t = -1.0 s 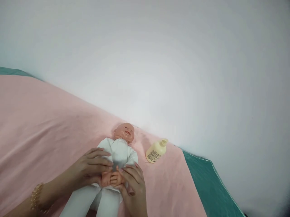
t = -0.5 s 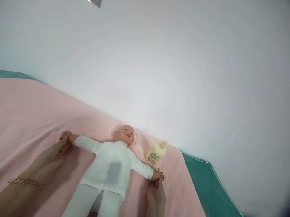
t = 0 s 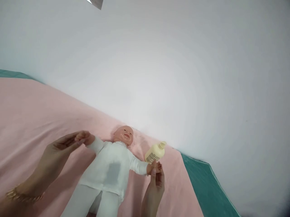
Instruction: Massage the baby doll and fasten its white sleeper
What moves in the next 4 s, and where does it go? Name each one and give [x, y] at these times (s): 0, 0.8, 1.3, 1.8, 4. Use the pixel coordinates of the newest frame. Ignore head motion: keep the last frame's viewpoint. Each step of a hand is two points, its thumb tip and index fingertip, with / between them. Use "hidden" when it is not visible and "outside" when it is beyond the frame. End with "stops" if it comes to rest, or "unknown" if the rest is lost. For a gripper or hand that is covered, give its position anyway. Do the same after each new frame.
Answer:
left hand: [85, 145]/[87, 136] [103, 178]/[110, 170] unknown
right hand: [154, 169]/[156, 163] [117, 182]/[112, 177] [162, 173]/[159, 168] [158, 171]/[158, 166] [149, 171]/[152, 165]

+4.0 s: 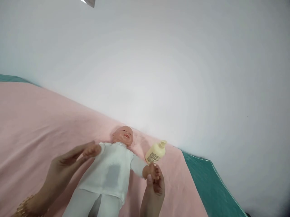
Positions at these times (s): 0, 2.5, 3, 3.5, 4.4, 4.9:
left hand: [90, 153]/[91, 145] [100, 182]/[107, 184] unknown
right hand: [150, 172]/[153, 165] [118, 186]/[109, 180] [158, 174]/[155, 167] [158, 171]/[158, 166] [120, 183]/[115, 176] unknown

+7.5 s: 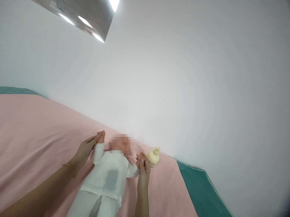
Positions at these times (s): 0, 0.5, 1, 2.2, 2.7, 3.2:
baby doll in white sleeper: [107, 178] [108, 178] [106, 178] [106, 181] [110, 173] [108, 178]
left hand: [101, 135]/[102, 135] [111, 139]/[106, 145] [103, 138]/[102, 136] [86, 165]/[83, 153] [112, 136]/[111, 136] [112, 138]/[110, 141]

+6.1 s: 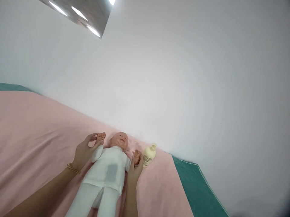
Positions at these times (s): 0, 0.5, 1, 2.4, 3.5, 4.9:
baby doll in white sleeper: [108, 172] [107, 173] [107, 174] [108, 171] [103, 180] [106, 177]

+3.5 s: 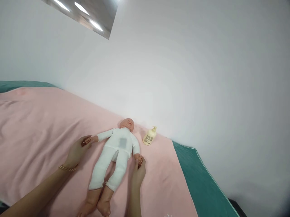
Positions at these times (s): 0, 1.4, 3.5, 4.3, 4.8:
left hand: [93, 140]/[92, 136] [89, 131]/[86, 130] [92, 128]/[90, 128] unknown

